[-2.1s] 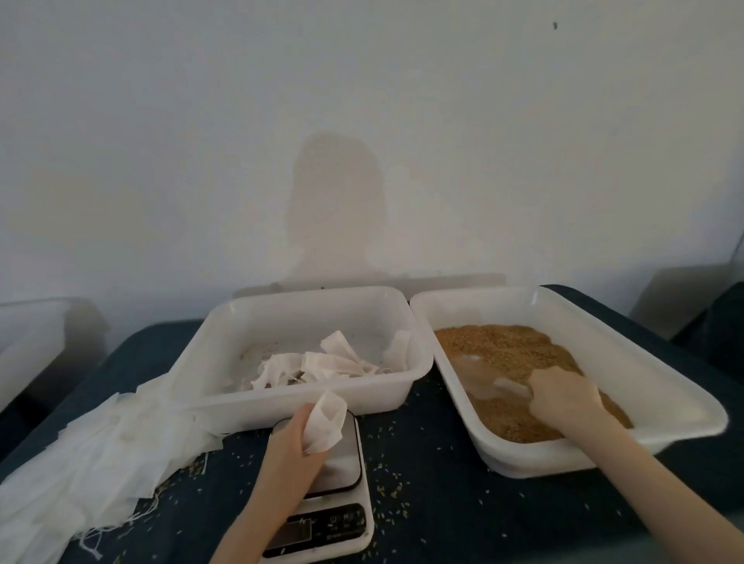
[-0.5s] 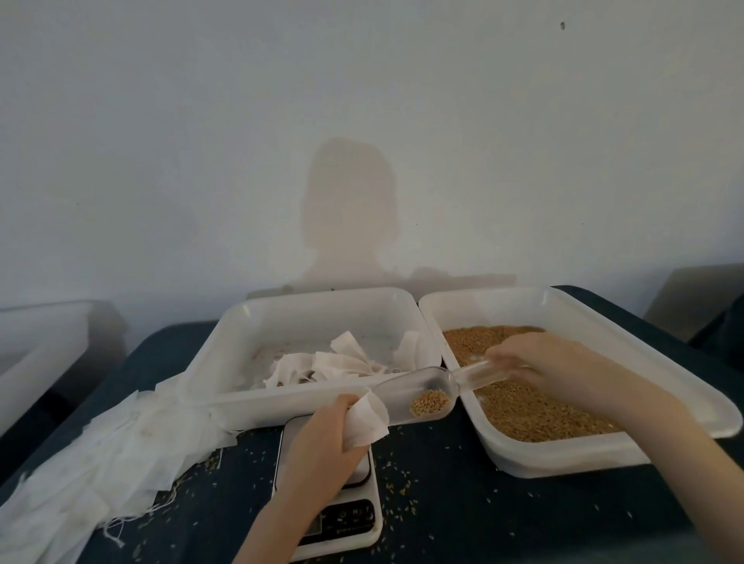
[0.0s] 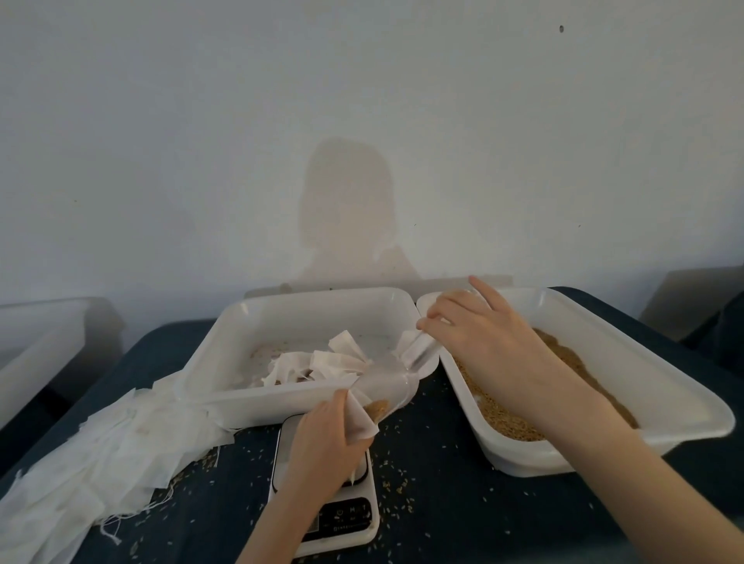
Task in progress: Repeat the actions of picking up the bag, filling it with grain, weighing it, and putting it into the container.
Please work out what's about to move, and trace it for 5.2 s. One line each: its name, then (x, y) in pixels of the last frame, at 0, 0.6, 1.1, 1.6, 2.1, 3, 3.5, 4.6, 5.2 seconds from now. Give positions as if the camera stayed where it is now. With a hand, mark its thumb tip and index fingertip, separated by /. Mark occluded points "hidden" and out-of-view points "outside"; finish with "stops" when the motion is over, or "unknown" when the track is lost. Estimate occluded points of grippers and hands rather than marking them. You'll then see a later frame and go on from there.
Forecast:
clear plastic scoop: (398, 374) (465, 334) (486, 393) stops
small white drawstring bag: (359, 424) (335, 413) (322, 425) (306, 425) (306, 425) (306, 425) (306, 425) (290, 346) (279, 368)
left hand: (367, 426)/(338, 398) (338, 389)/(338, 385) (321, 427)/(317, 413) (254, 438)/(264, 432) (261, 452)/(271, 448) (263, 452)/(273, 448) (265, 441)/(274, 444) (282, 325)/(282, 332) (247, 359)/(252, 365)
right hand: (483, 345)/(436, 333) (524, 356)/(515, 341) (496, 390)/(520, 409) (391, 424)/(389, 424) (393, 439)/(386, 441) stops

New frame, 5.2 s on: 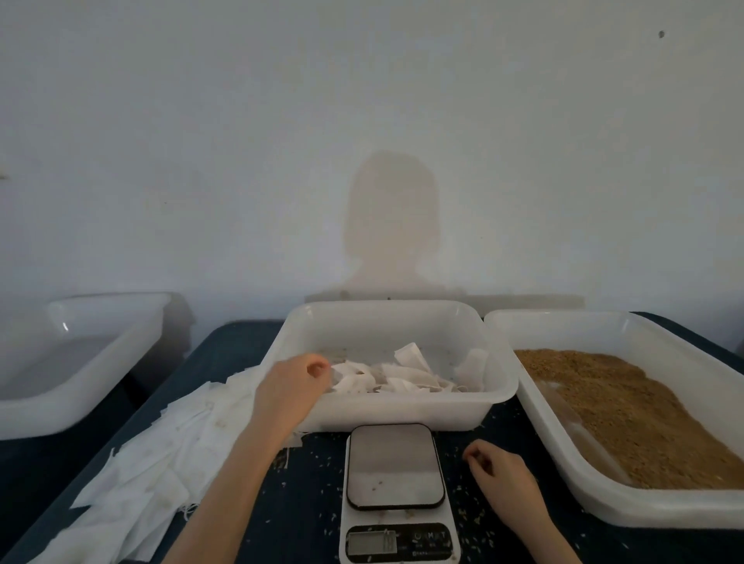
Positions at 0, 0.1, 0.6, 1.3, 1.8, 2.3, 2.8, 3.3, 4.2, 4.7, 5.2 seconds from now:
small white drawstring bag: hidden hidden (265, 426) (316, 399) (364, 425) (394, 447) (391, 442) (391, 437) (407, 446) (408, 436) (437, 433)
left hand: (323, 364)/(328, 370) (280, 374)/(284, 386) (266, 435)/(273, 442) (291, 377)/(305, 370) (332, 406)/(321, 386) (417, 452)/(403, 460) (379, 438)/(373, 448) (384, 425)/(374, 444) (404, 417)/(397, 432) (443, 452)/(421, 395) (445, 451)/(436, 429)
right hand: (466, 460)/(460, 467) (465, 460)/(460, 466) (466, 462)/(459, 466) (413, 428)/(404, 417) (380, 423)/(378, 433) (381, 424)/(388, 422) (399, 436)/(404, 436) (399, 435)/(383, 445) (406, 420)/(414, 451) (415, 421)/(409, 428) (503, 375)/(497, 380)

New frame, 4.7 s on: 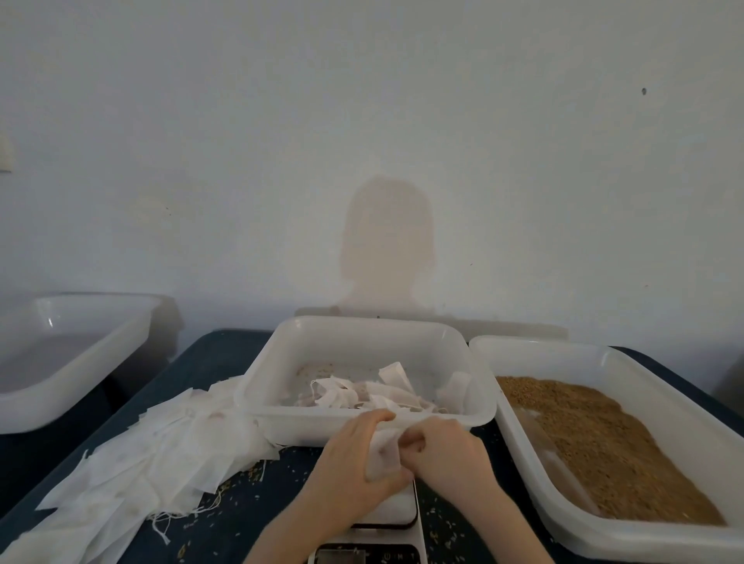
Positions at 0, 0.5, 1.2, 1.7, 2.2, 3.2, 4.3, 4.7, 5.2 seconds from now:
clear plastic scoop: (548, 452) (548, 452) (561, 436) (594, 463) (595, 438) (578, 437) (497, 425) (488, 434) (457, 399)
small white drawstring bag: (385, 454) (414, 453) hidden hidden hidden (448, 462) (415, 446) (422, 454) (415, 444)
left hand: (417, 471)/(400, 413) (421, 472)/(414, 449) unknown
right hand: (393, 440)/(387, 446) (481, 399)/(475, 403) (593, 451)/(599, 443) (652, 475)/(614, 460) (652, 477)/(626, 452) (631, 475)/(600, 446) (579, 444)/(529, 422) (555, 441)/(509, 423) (490, 354)/(477, 368)

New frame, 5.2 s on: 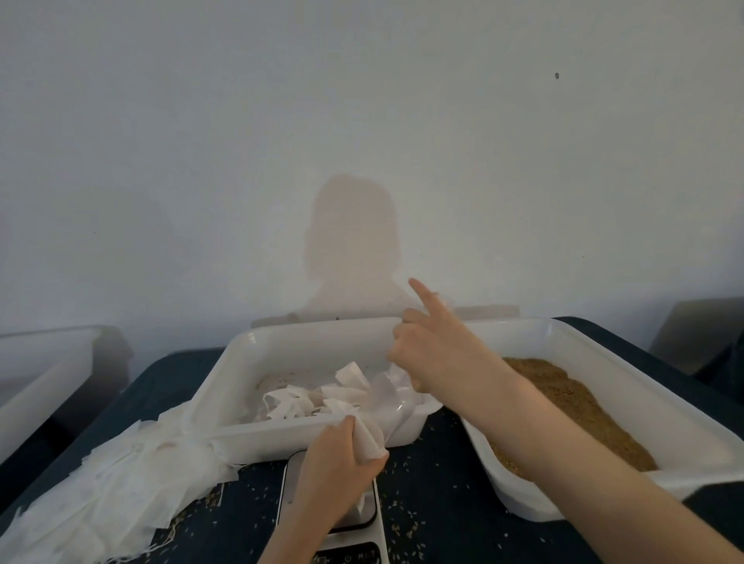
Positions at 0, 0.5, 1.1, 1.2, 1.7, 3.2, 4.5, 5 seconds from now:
clear plastic scoop: (389, 395) (402, 398) (495, 417) (495, 418) (494, 430) (494, 430) (504, 418) (502, 411)
small white drawstring bag: (367, 443) (346, 451) (339, 477) (334, 479) (320, 485) (314, 468) (339, 438) (347, 441)
left hand: (390, 450)/(366, 443) (353, 433)/(349, 432) (329, 463)/(334, 465) (332, 470)/(330, 442) (271, 470)/(278, 466) (316, 502)/(284, 448) (355, 469)/(343, 434) (365, 466)/(341, 430)
right hand: (423, 345)/(413, 360) (461, 385)/(442, 379) (511, 421)/(529, 440) (508, 424)/(527, 443) (389, 436)/(397, 457) (308, 431)/(311, 444) (508, 430)/(536, 445) (537, 431)/(535, 414)

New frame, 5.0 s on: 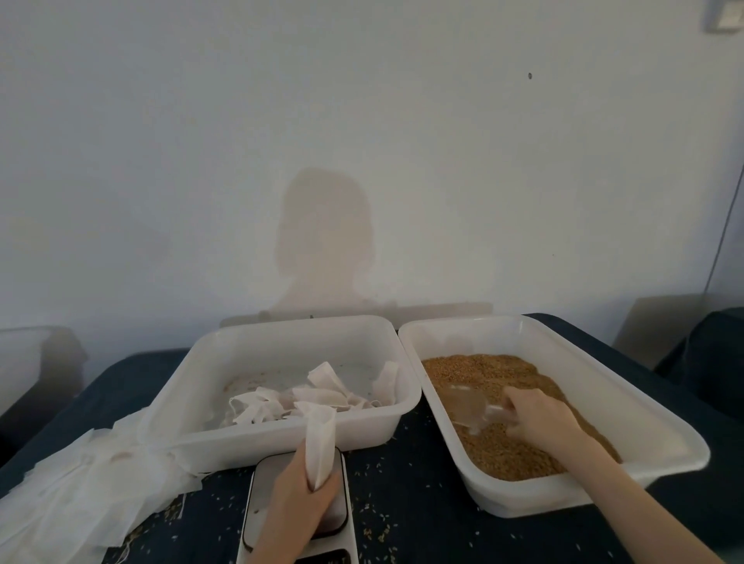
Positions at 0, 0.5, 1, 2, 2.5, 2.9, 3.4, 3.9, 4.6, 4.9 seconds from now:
clear plastic scoop: (474, 408) (471, 397) (476, 391) (369, 408) (361, 419) (351, 418) (332, 406) (381, 376) (456, 403) (462, 419)
small white drawstring bag: (319, 443) (303, 436) (298, 437) (300, 442) (310, 453) (313, 462) (307, 452) (301, 441) (292, 473) (276, 475)
left hand: (336, 469)/(312, 432) (322, 460)/(292, 422) (316, 463)/(292, 421) (306, 471)/(297, 433) (308, 468)/(304, 429) (313, 465)/(306, 424) (309, 448)/(289, 406) (299, 436)/(304, 432) (291, 477)/(285, 449) (269, 486)/(258, 452)
right hand: (508, 427)/(506, 411) (500, 415)/(503, 407) (516, 410)/(507, 401) (434, 410)/(417, 393) (419, 407)/(397, 398) (405, 394)/(375, 381) (385, 365)/(345, 359) (430, 399)/(424, 377) (467, 403)/(477, 418) (374, 426)/(377, 442)

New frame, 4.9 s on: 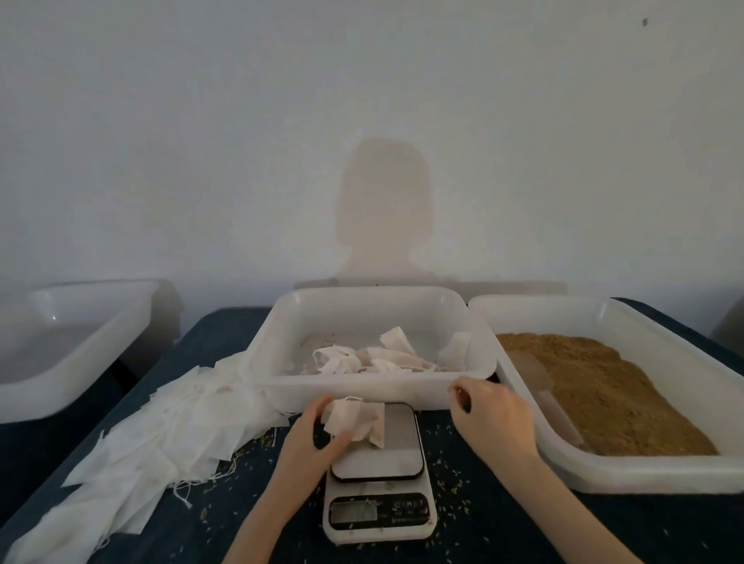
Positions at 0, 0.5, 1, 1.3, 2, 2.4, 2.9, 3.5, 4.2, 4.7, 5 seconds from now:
small white drawstring bag: (356, 422) (352, 423) (352, 423) (352, 423) (354, 423) (346, 349) (368, 351) stops
small white drawstring bag: hidden hidden hidden hidden hidden hidden hidden (226, 408) (339, 379) (389, 395) (386, 384)
left hand: (353, 430)/(343, 398) (306, 432)/(318, 429) (309, 435)/(320, 434) (309, 435)/(321, 434) (335, 425)/(335, 425) (333, 339)/(337, 338) (357, 366)/(364, 364) (236, 416)/(239, 409) (323, 371)/(339, 371) (399, 393)/(388, 383) (385, 387)/(385, 393)
right hand: (451, 388)/(454, 404) (444, 429)/(436, 434) (445, 431)/(437, 435) (445, 431)/(437, 438) (443, 431)/(437, 441) (445, 432)/(437, 441) (444, 432)/(436, 442) (444, 432)/(435, 440) (380, 399)/(362, 409) (385, 386)/(385, 418) (383, 390)/(375, 400)

